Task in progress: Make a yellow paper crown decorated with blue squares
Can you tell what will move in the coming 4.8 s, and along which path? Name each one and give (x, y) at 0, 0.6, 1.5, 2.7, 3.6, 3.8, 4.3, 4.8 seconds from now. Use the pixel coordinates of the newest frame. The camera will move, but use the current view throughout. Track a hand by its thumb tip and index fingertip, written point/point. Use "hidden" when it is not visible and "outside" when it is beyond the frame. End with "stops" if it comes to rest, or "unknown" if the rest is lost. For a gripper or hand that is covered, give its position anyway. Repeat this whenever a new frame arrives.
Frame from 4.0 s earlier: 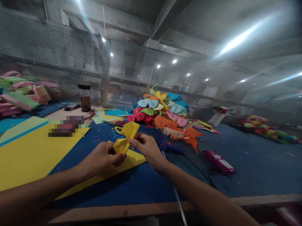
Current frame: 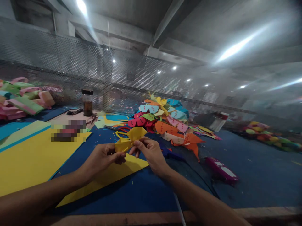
folded yellow paper cutout: (130, 139) (126, 156) (125, 147) (124, 150) (125, 146) (124, 146) (123, 150) (124, 155)
left hand: (128, 155)/(124, 158) (122, 143)/(120, 142) (118, 137)/(117, 136) (122, 144)/(120, 149) (121, 140)/(119, 145) (121, 140)/(117, 145) (122, 144)/(119, 147) (123, 149)/(121, 151)
right hand: (133, 139)/(133, 149) (127, 158)/(123, 147) (133, 141)/(130, 143) (129, 146)/(128, 149) (134, 141)/(129, 142) (133, 141)/(129, 142) (131, 144)/(127, 145) (128, 148)/(126, 151)

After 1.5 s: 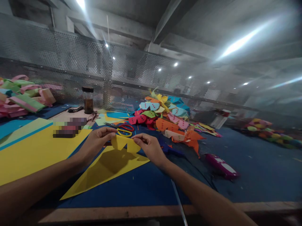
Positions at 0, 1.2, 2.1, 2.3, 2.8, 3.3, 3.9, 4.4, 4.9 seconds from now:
folded yellow paper cutout: (126, 143) (125, 147) (126, 142) (125, 143) (124, 146) (125, 151) (125, 154) (126, 150) (125, 149)
left hand: (119, 134)/(118, 133) (123, 141)/(121, 145) (122, 136)/(120, 141) (122, 137)/(118, 141) (123, 140)/(120, 144) (124, 145)/(122, 148) (125, 148)/(122, 154) (124, 144)/(122, 150) unknown
right hand: (134, 138)/(131, 140) (130, 142)/(128, 145) (135, 137)/(130, 138) (134, 138)/(130, 138) (131, 141)/(127, 142) (129, 144)/(127, 147) (128, 148)/(127, 151) (131, 144)/(130, 148) (133, 138)/(127, 143)

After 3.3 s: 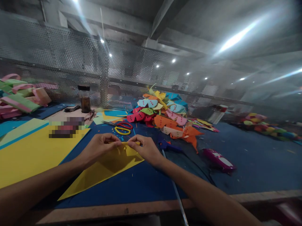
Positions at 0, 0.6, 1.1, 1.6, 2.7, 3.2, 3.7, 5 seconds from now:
folded yellow paper cutout: (124, 149) (123, 152) (124, 148) (124, 147) (111, 140) (115, 150) (115, 150) hidden
scissors with yellow and red handles: (120, 127) (120, 127) (120, 127) (120, 127) (120, 126) (121, 126) (116, 120) (113, 120)
right hand: (127, 142)/(126, 145) (127, 146)/(126, 149) (130, 142)/(128, 146) (132, 136)/(126, 141) (125, 128)/(125, 126) (125, 130)/(126, 129) (118, 123)/(120, 121) (173, 152)/(165, 142)

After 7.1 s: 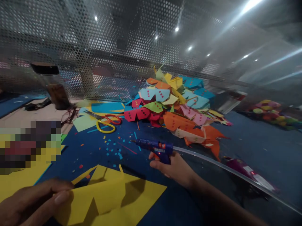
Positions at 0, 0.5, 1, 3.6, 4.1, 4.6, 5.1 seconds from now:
blue hot glue gun: (157, 148) (159, 154) (143, 162) (135, 173) stops
right hand: (146, 164)/(150, 159) (146, 174)/(149, 169) (126, 184)/(133, 180) (128, 188)/(144, 188) (128, 188)/(144, 187) (127, 190)/(145, 189) (127, 192)/(143, 190)

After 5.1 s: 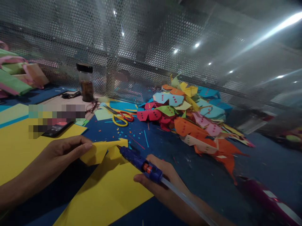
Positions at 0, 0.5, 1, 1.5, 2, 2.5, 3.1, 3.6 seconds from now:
blue hot glue gun: (142, 163) (141, 166) (141, 166) (143, 162) (146, 158) (142, 162) (142, 162) (146, 161)
right hand: (133, 175)/(149, 178) (134, 174)/(148, 178) (140, 171)/(149, 178) (136, 171)/(145, 177) (137, 170)/(140, 166) (134, 173)/(147, 179) (134, 173)/(149, 178) (136, 171)/(147, 177)

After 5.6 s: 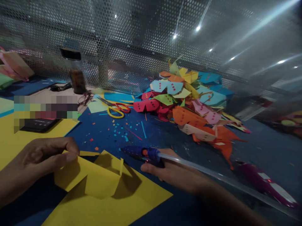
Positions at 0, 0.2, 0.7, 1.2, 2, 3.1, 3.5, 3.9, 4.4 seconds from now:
folded yellow paper cutout: hidden (89, 174) (90, 160) (94, 147) stops
blue hot glue gun: (143, 154) (143, 154) (154, 144) (158, 155) (144, 167) (143, 168) (142, 167) stops
tiny blue paper square: (120, 149) (120, 149) (125, 134) (115, 136) (110, 145) (108, 143) stops
right hand: (140, 165)/(152, 169) (140, 165)/(149, 167) (143, 155)/(151, 160) (142, 168)/(151, 171) (140, 174)/(137, 169) (139, 176)/(136, 171) (134, 177)/(137, 170) (132, 178)/(139, 173) (136, 176)/(142, 171)

